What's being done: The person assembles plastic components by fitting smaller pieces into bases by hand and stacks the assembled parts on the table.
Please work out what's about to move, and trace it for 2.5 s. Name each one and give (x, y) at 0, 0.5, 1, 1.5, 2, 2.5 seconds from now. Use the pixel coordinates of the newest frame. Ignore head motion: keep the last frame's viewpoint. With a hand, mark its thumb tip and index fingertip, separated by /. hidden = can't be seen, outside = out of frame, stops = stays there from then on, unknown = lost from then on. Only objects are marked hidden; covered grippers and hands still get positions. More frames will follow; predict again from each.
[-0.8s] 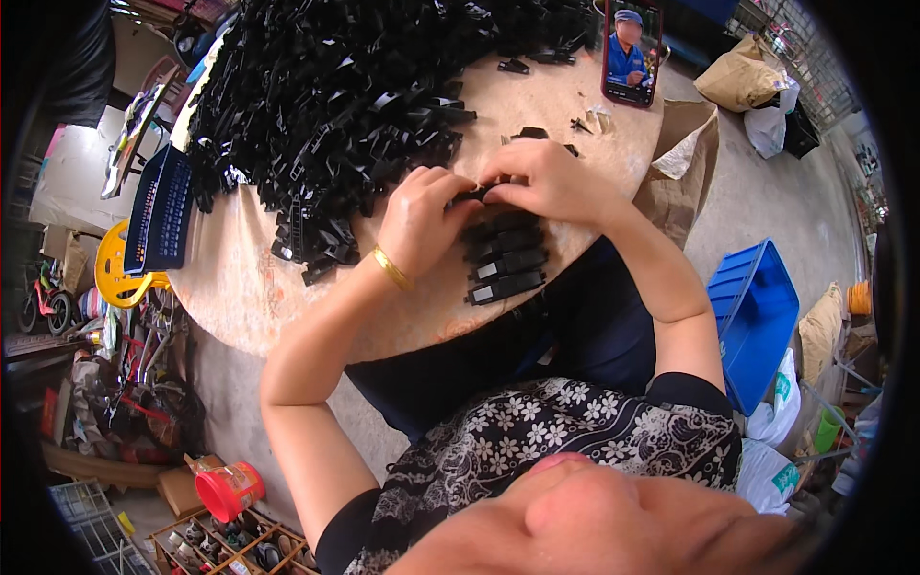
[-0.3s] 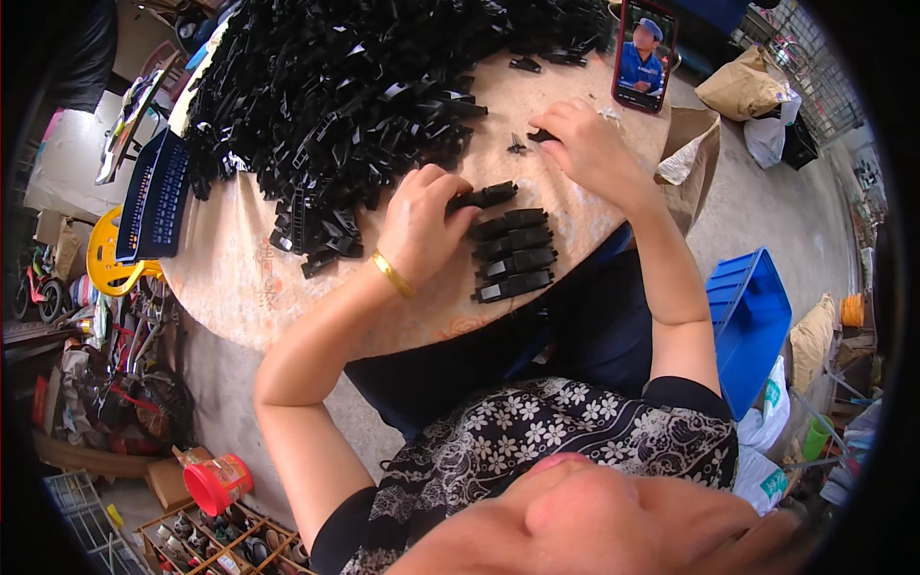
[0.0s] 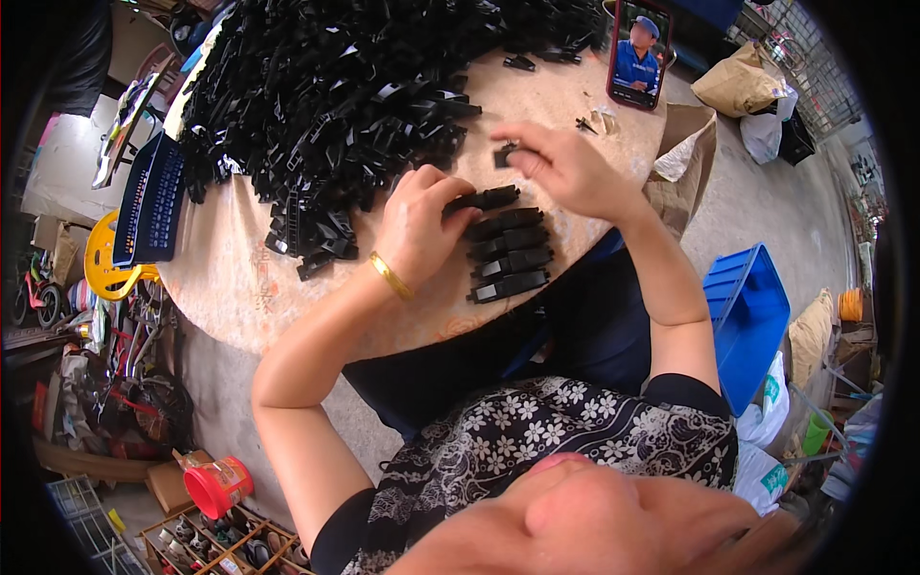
long black plastic base: (484, 200) (474, 198) (476, 198) (504, 216) stops
small black plastic insert: (505, 155) (503, 182) (493, 192) hidden hidden hidden
long black plastic base: (457, 109) (457, 109) (457, 109) (462, 100) (489, 170) (484, 203)
left hand: (468, 213)/(465, 190) (462, 209)/(456, 189) (468, 210)/(467, 194) (485, 222)/(483, 212) (467, 189)/(470, 160) (467, 197)/(473, 187)
right hand: (512, 157)/(501, 138) (520, 191)/(510, 171) (507, 200)/(499, 185) (469, 108)/(457, 82) (503, 176)/(487, 158) (512, 154)/(499, 147)

